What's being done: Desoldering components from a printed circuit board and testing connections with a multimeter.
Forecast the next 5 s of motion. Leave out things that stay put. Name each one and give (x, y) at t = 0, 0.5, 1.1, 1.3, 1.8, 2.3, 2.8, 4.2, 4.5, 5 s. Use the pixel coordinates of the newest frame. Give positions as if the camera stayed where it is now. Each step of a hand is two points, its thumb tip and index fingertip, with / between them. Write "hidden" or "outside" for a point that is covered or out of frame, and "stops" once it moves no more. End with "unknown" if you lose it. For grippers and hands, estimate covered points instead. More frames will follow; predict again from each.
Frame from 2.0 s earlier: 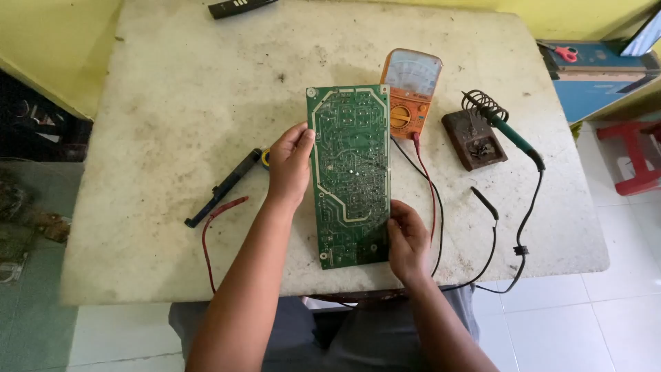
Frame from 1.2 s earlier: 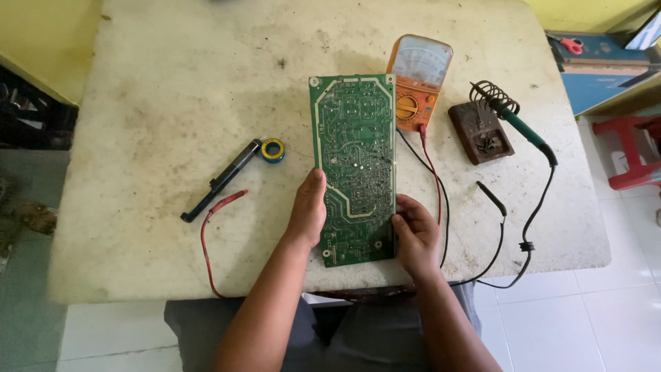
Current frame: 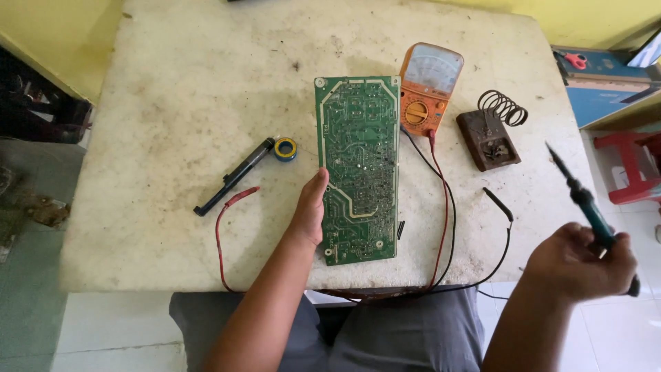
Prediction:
teal-handled soldering iron: (590, 210) (449, 230) (431, 224) (430, 225) (429, 224) (429, 224) (430, 223) (423, 224) stops
right hand: (625, 245)/(619, 246) (460, 235)/(455, 225) (443, 234)/(440, 224) (439, 235)/(437, 225) (439, 233)/(437, 225) (439, 230)/(436, 222) (439, 230)/(436, 221) (433, 232)/(433, 225) stops

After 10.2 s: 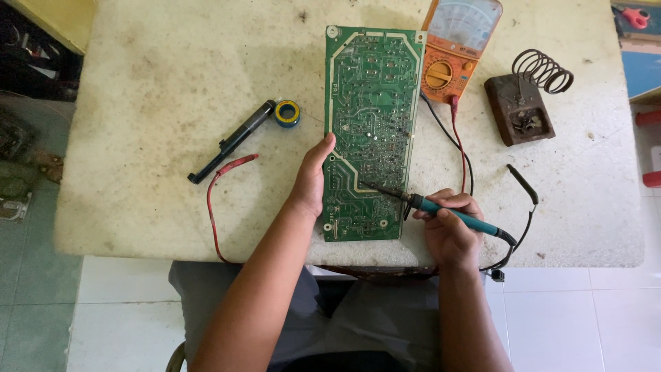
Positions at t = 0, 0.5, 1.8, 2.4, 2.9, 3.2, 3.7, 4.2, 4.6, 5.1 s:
right hand: (441, 213)/(444, 207) (440, 212)/(445, 207) (440, 212)/(442, 206) (441, 218)/(442, 211) (428, 221)/(433, 214) stops

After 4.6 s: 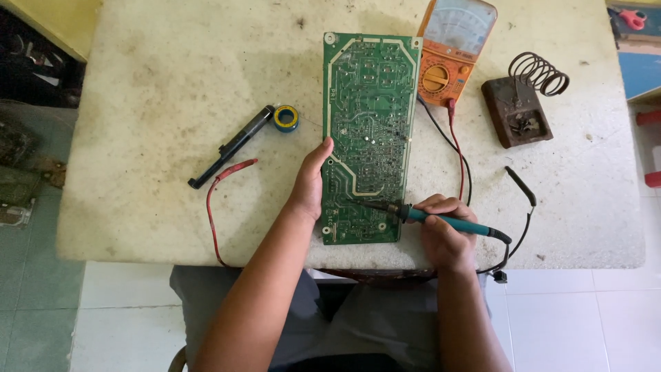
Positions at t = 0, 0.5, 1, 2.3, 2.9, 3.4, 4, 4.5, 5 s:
teal-handled soldering iron: (421, 216) (422, 216) (421, 215) (411, 223) (411, 224) (441, 217) (447, 228) (437, 226) (437, 227)
right hand: (424, 221)/(428, 216) (425, 222)/(428, 216) (426, 221)/(429, 215) (412, 228)/(417, 222) (413, 228)/(418, 222) (455, 224)/(451, 214) (444, 245)/(458, 229) (434, 234)/(443, 228) (434, 234)/(442, 228)

